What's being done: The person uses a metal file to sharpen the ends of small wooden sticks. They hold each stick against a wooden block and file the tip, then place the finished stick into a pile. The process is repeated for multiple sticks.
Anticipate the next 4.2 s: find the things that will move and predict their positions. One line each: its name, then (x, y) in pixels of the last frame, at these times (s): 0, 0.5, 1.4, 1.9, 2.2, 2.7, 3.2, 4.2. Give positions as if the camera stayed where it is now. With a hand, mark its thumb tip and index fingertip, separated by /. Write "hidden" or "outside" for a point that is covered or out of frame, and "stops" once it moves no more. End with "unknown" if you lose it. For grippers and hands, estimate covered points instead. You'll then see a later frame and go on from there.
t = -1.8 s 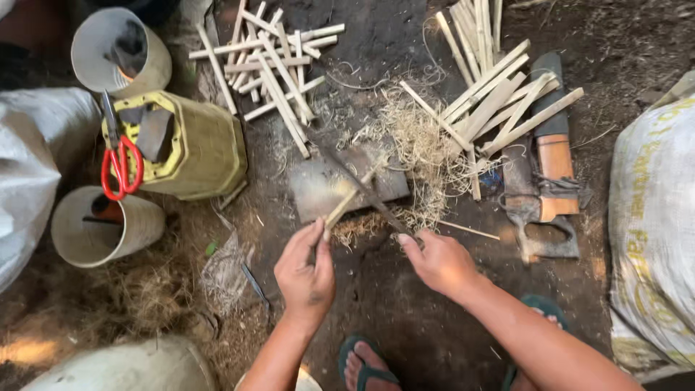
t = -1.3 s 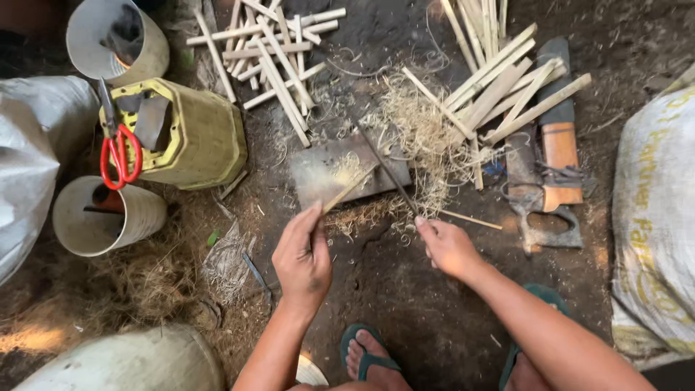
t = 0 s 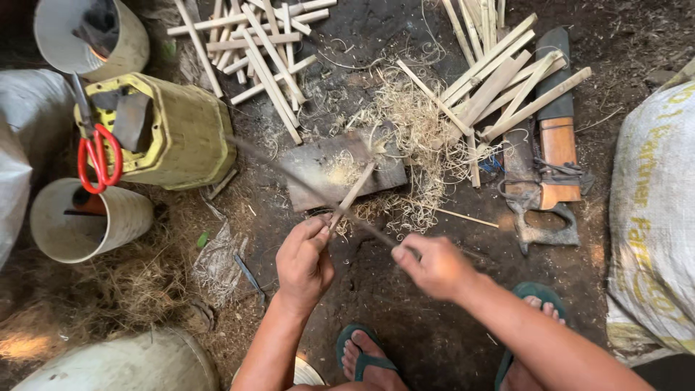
long dark machete with a brown handle: (342, 212) (381, 196) (340, 204) (383, 178) (337, 209) (343, 213) (335, 213) (379, 178)
pale flat wooden stick: (352, 195) (345, 202) (342, 193) (337, 193) (339, 186) (341, 189) (337, 189) (346, 193)
left hand: (323, 229)/(320, 233) (325, 230)/(320, 235) (321, 229)/(312, 232) (326, 224)/(319, 213) (323, 219)/(319, 215) (318, 221)/(316, 221) (316, 224)/(315, 224) (337, 233)/(329, 226)
right hand: (403, 237)/(409, 239) (409, 227)/(419, 233) (395, 244)/(404, 250) (411, 216)/(424, 233) (380, 252)/(389, 266) (387, 248)/(393, 256) (390, 234)/(399, 245) (404, 224)/(416, 232)

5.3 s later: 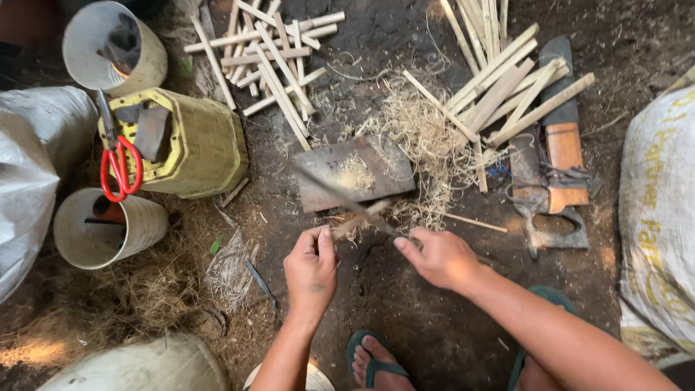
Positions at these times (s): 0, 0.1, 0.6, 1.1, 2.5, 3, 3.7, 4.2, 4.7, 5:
long dark machete with a brown handle: (363, 212) (352, 231) (386, 172) (383, 172) (384, 180) (389, 167) (353, 199) stops
pale flat wooden stick: (355, 222) (355, 226) (343, 196) (347, 190) (343, 201) (297, 208) (388, 223) (388, 266) (385, 253) (372, 248)
left hand: (327, 231)/(329, 230) (326, 236)/(332, 237) (318, 213)/(323, 217) (337, 201)/(332, 191) (336, 215)/(330, 207) (268, 250)/(269, 242) (375, 280)/(386, 268) (391, 276)/(398, 258) (379, 272)/(388, 264) (375, 265)/(381, 258)
right hand: (406, 242)/(420, 246) (395, 257)/(411, 257) (418, 213)/(423, 238) (413, 207)/(421, 233) (413, 219)/(425, 241) (404, 215)/(424, 219) (399, 190)/(386, 188) (383, 189)/(387, 198) (420, 151)/(409, 163) (390, 195)/(381, 195)

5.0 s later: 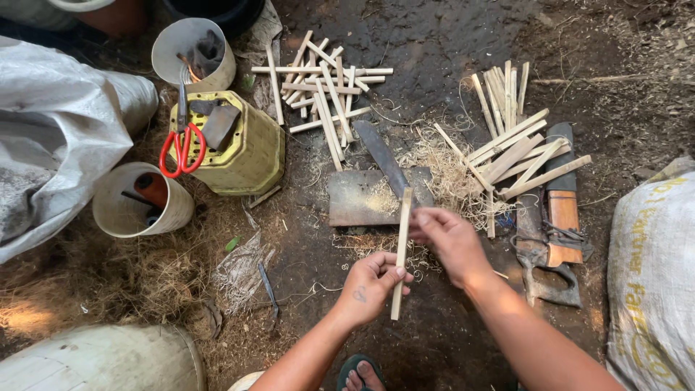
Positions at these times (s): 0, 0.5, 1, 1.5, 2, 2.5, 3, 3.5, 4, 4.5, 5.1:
long dark machete with a brown handle: (405, 192) (405, 192) (405, 192) (405, 192) (404, 204) (418, 191) (469, 199) (416, 198) (404, 192) (440, 194) (435, 201)
pale flat wooden stick: (402, 253) (403, 253) (371, 239) (375, 202) (382, 187) (388, 178) (404, 185) (409, 188) stops
left hand: (402, 269)/(407, 265) (404, 271)/(403, 269) (381, 251)/(383, 253) (337, 205)/(330, 184) (356, 179)/(356, 164) (366, 194)/(368, 183) (369, 206)/(378, 196) (382, 205)/(389, 199) (379, 201)/(386, 198) (386, 197)/(390, 194) (388, 200)/(391, 197)
right hand: (428, 209)/(418, 208) (412, 209)/(411, 213) (470, 188)/(465, 196) (407, 245)/(405, 237) (411, 236)/(424, 207) (431, 238)/(440, 223) (448, 239)/(446, 241) (419, 251)/(414, 264) (427, 246)/(423, 256) (434, 234)/(434, 248) (441, 240)/(442, 263)

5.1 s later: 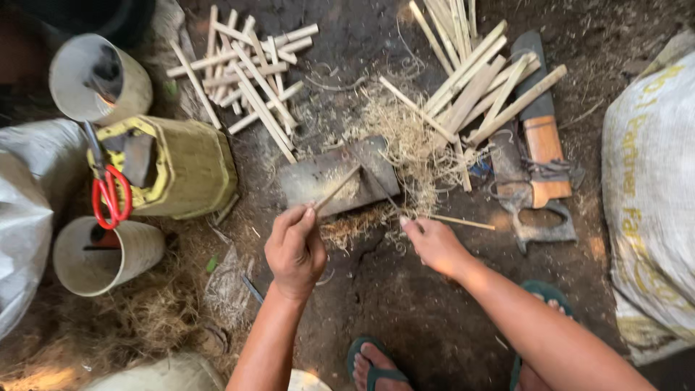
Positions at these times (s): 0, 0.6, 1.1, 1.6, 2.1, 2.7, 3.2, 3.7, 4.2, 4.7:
long dark machete with a brown handle: (381, 190) (347, 208) (374, 198) (371, 198) (380, 207) (375, 193) (368, 203) (369, 198) (366, 208) (328, 226)
pale flat wooden stick: (332, 192) (341, 194) (335, 200) (333, 197) (333, 208) (335, 197) (336, 203) (332, 196) (336, 202) (340, 199)
left hand: (315, 218)/(313, 216) (319, 226)/(321, 221) (325, 227)/(323, 228) (320, 227)/(321, 220) (320, 224)/(316, 216) (329, 226)/(323, 219) (325, 230)/(323, 222) (324, 227)/(318, 221) (321, 226)/(315, 219) (319, 229)/(312, 225)
right hand: (408, 221)/(418, 241) (383, 241)/(398, 259) (388, 234)/(400, 254) (396, 232)/(412, 258) (400, 228)/(412, 255) (401, 228)/(415, 253) (385, 233)/(399, 245) (390, 226)/(399, 231) (392, 231)/(406, 250) (372, 254)/(388, 258)

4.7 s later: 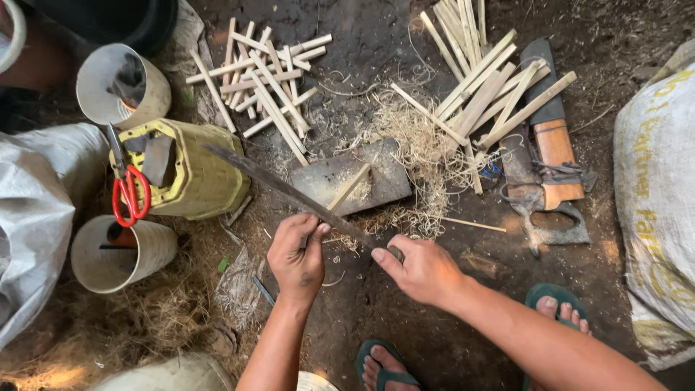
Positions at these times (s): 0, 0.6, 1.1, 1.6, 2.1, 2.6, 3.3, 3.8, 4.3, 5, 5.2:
long dark machete with a brown handle: (332, 219) (320, 213) (358, 200) (338, 204) (378, 187) (324, 220) (333, 196) (380, 182) (323, 207) (371, 181) (367, 187)
pale flat wooden stick: (344, 192) (335, 189) (339, 193) (340, 191) (337, 192) (344, 192) (340, 183) (339, 188) (342, 177) (343, 183) (338, 185)
right hand: (377, 247)/(393, 251) (371, 248)/(384, 250) (386, 233)/(399, 244) (386, 242)/(395, 254) (397, 214)/(414, 240) (366, 250)/(382, 255) (373, 238)/(389, 248) (390, 212)/(406, 225) (379, 237)/(388, 237) (394, 217)/(410, 232) (398, 215)/(409, 219)

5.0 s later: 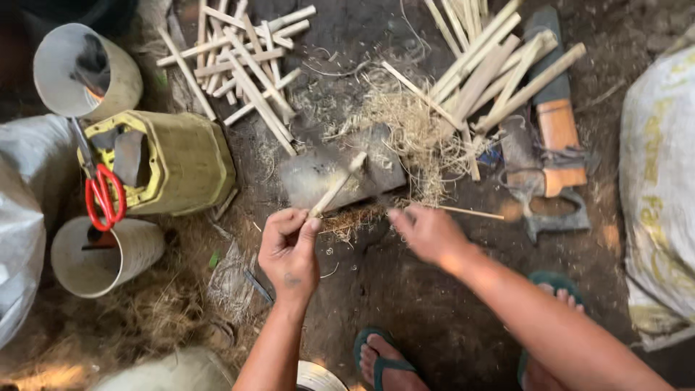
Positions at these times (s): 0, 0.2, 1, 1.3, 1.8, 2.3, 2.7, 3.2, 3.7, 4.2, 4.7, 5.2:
long dark machete with a brown handle: (365, 182) (362, 188) (362, 184) (367, 189) (333, 208) (370, 193) (351, 205) (371, 193) (352, 202) (377, 181) (346, 209) (346, 196)
pale flat wooden stick: (335, 189) (330, 193) (334, 193) (333, 195) (330, 190) (333, 199) (337, 196) (338, 201) (343, 203) (334, 205) (342, 203) (336, 205)
left hand: (313, 231)/(306, 229) (313, 233)/(306, 231) (316, 230)/(309, 231) (310, 229)/(304, 231) (305, 225)/(303, 230) (306, 226)/(304, 223) (307, 227)/(306, 229) (308, 231)/(308, 234) (326, 238)/(319, 236) (314, 235)/(308, 233) stops
right hand: (391, 219)/(408, 232) (394, 217)/(407, 218) (388, 219)/(404, 234) (389, 220)/(402, 235) (379, 243)/(397, 252) (393, 222)/(407, 236) (381, 235)/(395, 253) (394, 224)/(410, 244) (382, 237)/(392, 245) (402, 207)/(414, 220) (391, 240)/(406, 253) (393, 237)/(406, 242)

